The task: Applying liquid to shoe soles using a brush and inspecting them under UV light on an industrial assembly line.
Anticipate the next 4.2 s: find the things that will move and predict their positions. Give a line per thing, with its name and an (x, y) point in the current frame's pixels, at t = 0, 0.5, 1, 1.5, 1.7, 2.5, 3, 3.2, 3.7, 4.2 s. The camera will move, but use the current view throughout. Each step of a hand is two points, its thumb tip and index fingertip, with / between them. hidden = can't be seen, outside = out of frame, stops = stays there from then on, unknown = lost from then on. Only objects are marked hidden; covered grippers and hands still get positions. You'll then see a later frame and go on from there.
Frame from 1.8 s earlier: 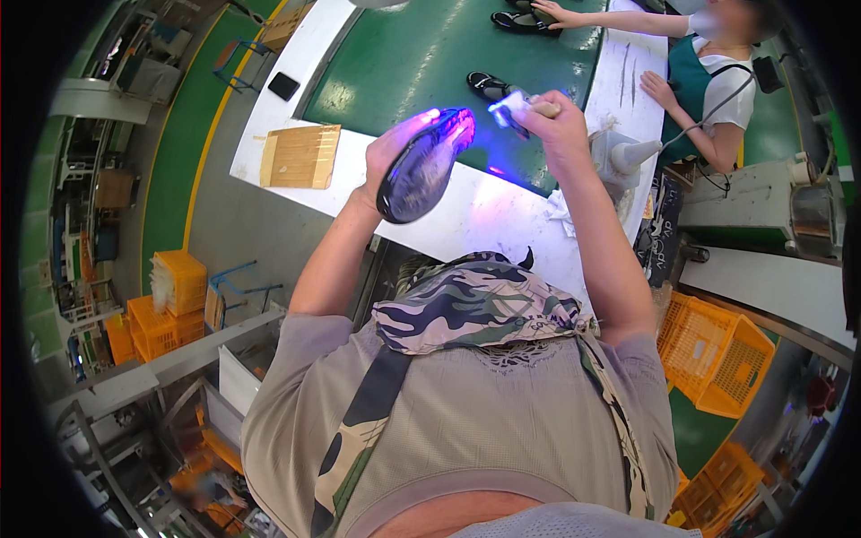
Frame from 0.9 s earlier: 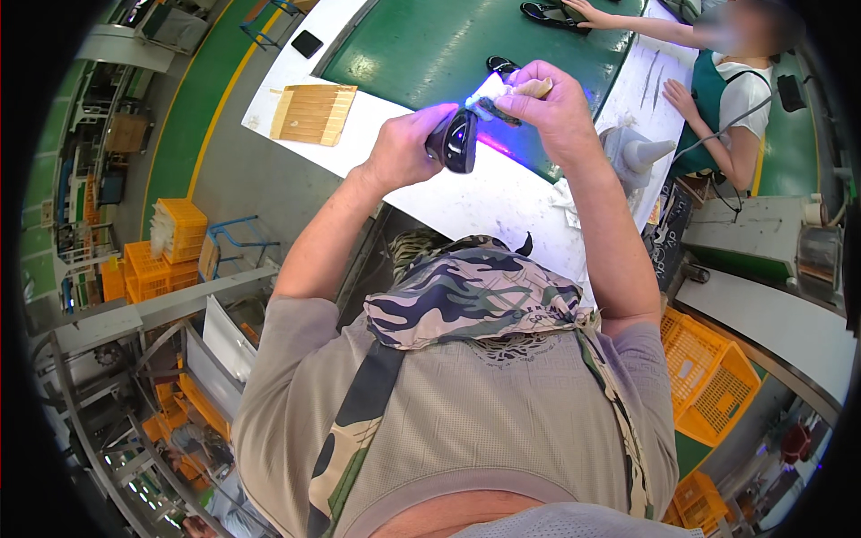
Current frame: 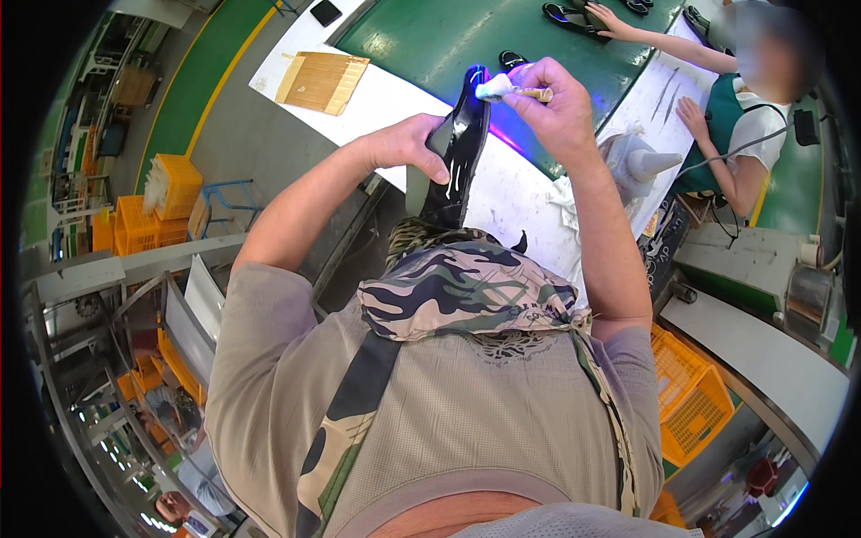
cloth-wrapped applicator brush: (511, 90) (484, 143) (471, 165) (382, 161) (352, 174) (350, 195) (463, 156) (515, 162) (596, 244) (581, 215)
glossy black shoe: (452, 151) (443, 149) (391, 161) (306, 192) (276, 214) (210, 384) hidden hidden hidden hidden
glossy black shoe: (514, 62) (514, 62) (514, 62) (514, 62) (514, 62) (514, 62) (514, 62) (514, 62) (525, 85) (510, 20)
left hand: (444, 181)/(464, 147) (436, 165)/(455, 143) (387, 163)/(398, 144) (305, 201)/(308, 176) (294, 219)/(278, 200) (206, 386)/(210, 392) (239, 287)/(233, 290) (340, 160)/(336, 168) (539, 92)/(530, 103) (495, 60)/(518, 59)
right hand: (510, 97)/(528, 92) (483, 149)/(500, 140) (473, 173)/(487, 161) (381, 163)/(391, 149) (350, 175)/(358, 163) (342, 194)/(345, 185) (465, 151)/(472, 151) (518, 157)/(525, 160) (604, 241)/(609, 246) (586, 209)/(592, 215)

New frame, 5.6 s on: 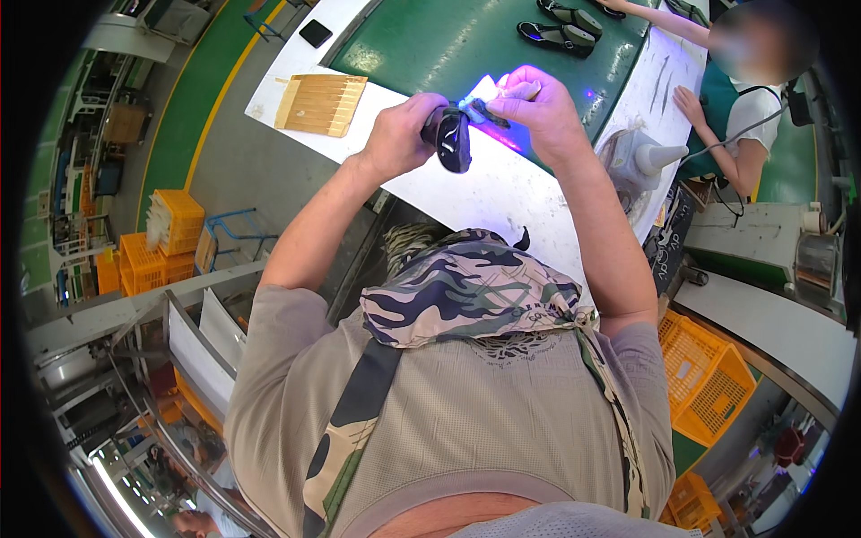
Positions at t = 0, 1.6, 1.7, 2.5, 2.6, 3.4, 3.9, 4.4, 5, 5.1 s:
cloth-wrapped applicator brush: (495, 97) (478, 171) (478, 172) (417, 172) (417, 175) (355, 207) (407, 186) (484, 168) (577, 190) (572, 198)
glossy black shoe: (449, 137) (422, 198) (421, 201) (286, 264) (274, 275) (175, 412) (224, 443) hidden hidden hidden
left hand: (440, 134)/(444, 103) (411, 181)/(415, 172) (408, 182)/(412, 172) (343, 227)/(331, 206) (351, 232)/(323, 212) (195, 367)/(188, 360) (213, 435)/(206, 440) (322, 222)/(302, 201) (490, 148)/(479, 143) (514, 113)/(506, 119)
right hand: (493, 103)/(504, 91) (481, 179)/(493, 165) (481, 180)/(493, 165) (415, 175)/(422, 163) (415, 176)/(420, 165) (350, 205)/(352, 197) (412, 181)/(414, 178) (489, 160)/(497, 165) (581, 188)/(582, 189) (579, 195)/(583, 197)

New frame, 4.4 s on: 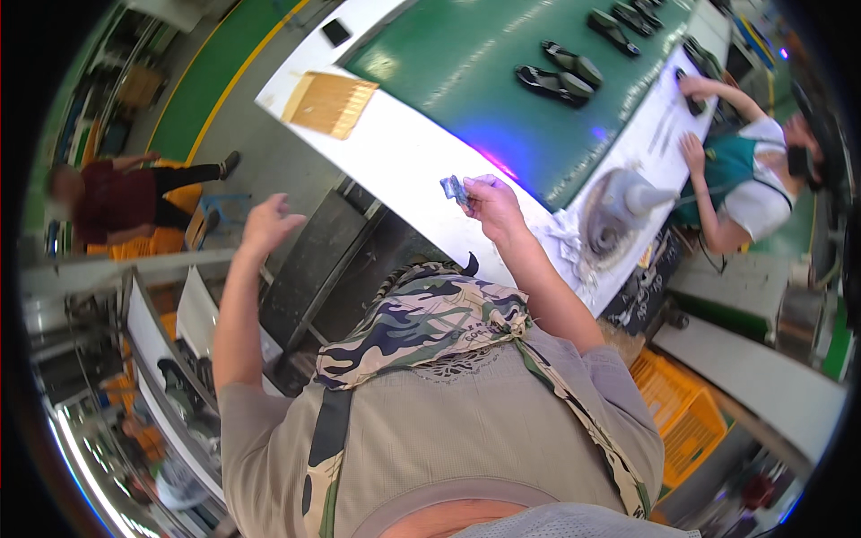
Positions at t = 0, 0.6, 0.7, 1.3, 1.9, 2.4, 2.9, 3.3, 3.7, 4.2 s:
cloth-wrapped applicator brush: (463, 188) (557, 221) (551, 229) (559, 251) (573, 218) (587, 208) (553, 101) (514, 87) (491, 90) (478, 76)
glossy black shoe: (553, 86) (553, 86) (553, 86) (555, 78) (538, 81) (515, 22) (476, 73) (446, 64) (421, 88) (373, 114)
left hand: (299, 221)/(285, 198) (476, 169)/(468, 163) (505, 137)/(498, 143) (559, 75)/(556, 96) (524, 106)/(530, 107) (486, 93)/(506, 71) (469, 122)/(474, 88) (452, 127)/(459, 92) (434, 145)/(446, 101) (403, 186)/(419, 151)
right hand: (469, 181)/(476, 187) (560, 220)/(561, 221) (558, 227)/(562, 230) (561, 247)/(566, 251) (572, 214)/(579, 220) (586, 200)/(592, 200) (551, 102)/(564, 102) (513, 90)/(525, 85) (496, 97)/(505, 89) (480, 84)/(495, 78)

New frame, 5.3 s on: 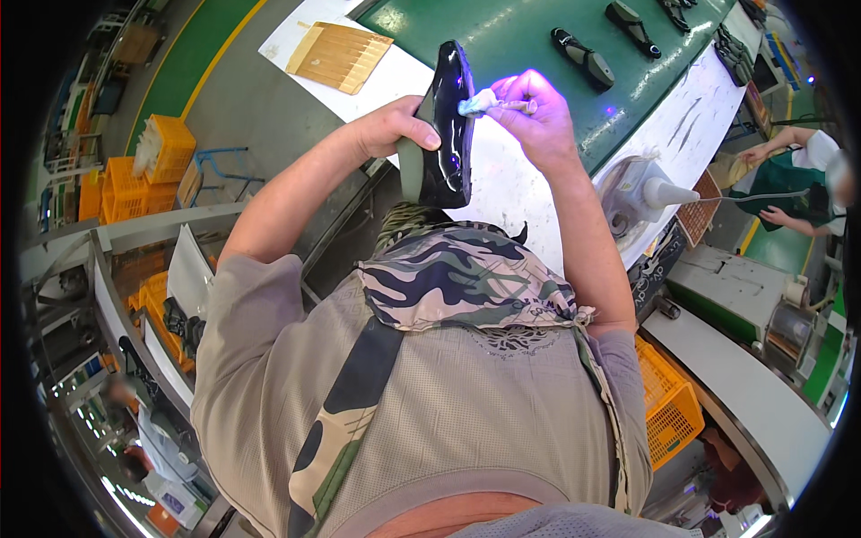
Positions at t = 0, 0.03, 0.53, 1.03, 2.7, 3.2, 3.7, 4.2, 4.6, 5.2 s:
cloth-wrapped applicator brush: (492, 105) (492, 106) (488, 135) (513, 137) (386, 133) (430, 149) (549, 183) (621, 236) (616, 229) (619, 238)
glossy black shoe: (444, 126) (443, 128) (436, 125) (419, 127) (86, 322) (96, 335) hidden hidden hidden hidden
glossy black shoe: (583, 58) (583, 58) (583, 58) (583, 58) (583, 58) (583, 58) (583, 58) (583, 58) (583, 58) (551, 79)
left hand: (434, 143)/(462, 122) (433, 142)/(461, 122) (432, 126)/(449, 116) (400, 124)/(425, 109) (69, 340)/(69, 336) (98, 326)/(97, 326) (86, 258)/(77, 259) (423, 119)/(412, 95) (555, 79)/(528, 84) (560, 82)/(552, 82)
right hand: (493, 109)/(511, 104) (491, 112)/(509, 106) (490, 143)/(507, 134) (510, 145)/(525, 138) (383, 129)/(386, 124) (432, 144)/(441, 141) (552, 180)/(555, 183) (620, 238)/(623, 242) (620, 233)/(621, 231) (615, 242)/(619, 244)

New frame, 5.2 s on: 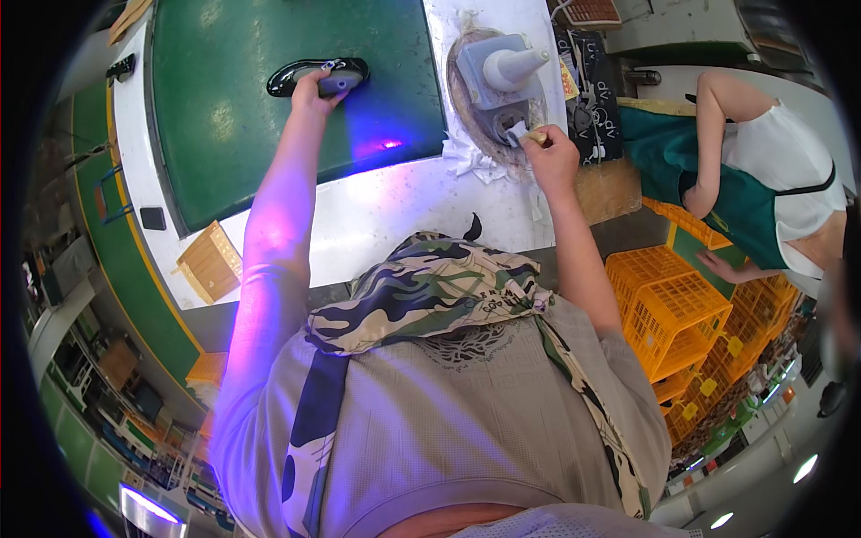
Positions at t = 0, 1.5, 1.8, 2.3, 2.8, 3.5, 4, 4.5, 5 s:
cloth-wrapped applicator brush: (526, 134) (391, 141) (384, 160) (379, 140) (360, 109) (367, 190) (380, 243) (348, 268) (307, 339)
glossy black shoe: (318, 78) (362, 327) (353, 294) (352, 222) (342, 243) (334, 259) (339, 291) (322, 336) (300, 413)
left hand: (325, 69)/(324, 73) (352, 243)/(338, 244) (348, 222)/(329, 213) (350, 222)/(337, 177) (362, 248)/(356, 193) (331, 234)/(337, 193) (317, 265)/(323, 237) (299, 324)/(298, 295) (303, 382)/(289, 371)
right hand: (527, 142)/(532, 139) (390, 152)/(405, 125) (388, 167)/(400, 144) (379, 157)/(395, 124) (365, 124)/(388, 97) (375, 197)/(388, 175) (392, 247)/(397, 226) (356, 275)/(356, 258) (305, 342)/(299, 331)

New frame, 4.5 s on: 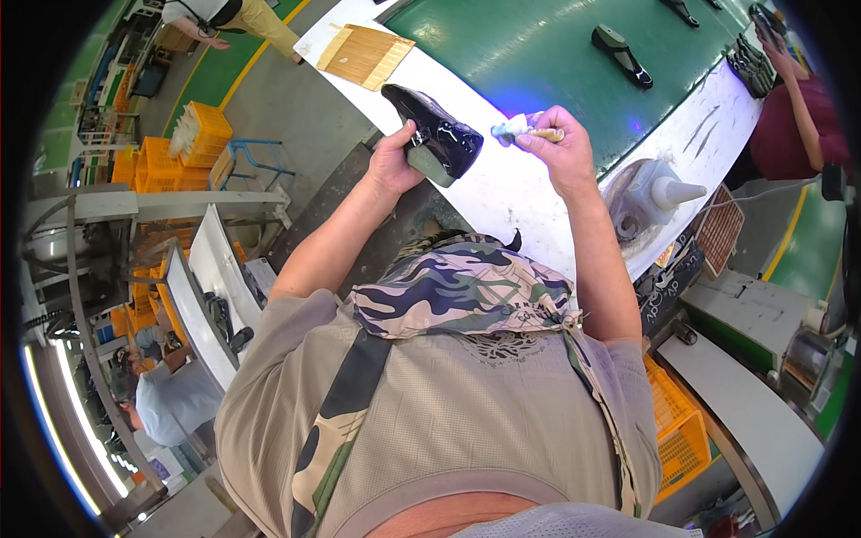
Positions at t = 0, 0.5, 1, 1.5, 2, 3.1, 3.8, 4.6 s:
cloth-wrapped applicator brush: (523, 130) (408, 128) (336, 155) (320, 162) (374, 161) (588, 217) (582, 190) (596, 192)
glossy black shoe: (433, 134) (332, 145) (238, 230) (204, 364) hidden hidden hidden hidden
glossy black shoe: (622, 56) (622, 56) (622, 56) (622, 56) (622, 56) (622, 56) (610, 70) (523, 59)
left hand: (411, 120)/(432, 115) (334, 151)/(337, 134) (239, 233)/(236, 221) (198, 360)/(202, 363) (220, 320)/(215, 326) (562, 107)/(557, 94) (604, 75)/(613, 69) (523, 63)/(525, 64)
right hand: (519, 140)/(535, 133) (406, 126)/(416, 117) (337, 150)/(340, 144) (319, 159)/(322, 152) (378, 155)/(386, 150) (593, 220)/(596, 221) (587, 189)/(591, 194) (601, 190)/(607, 195)

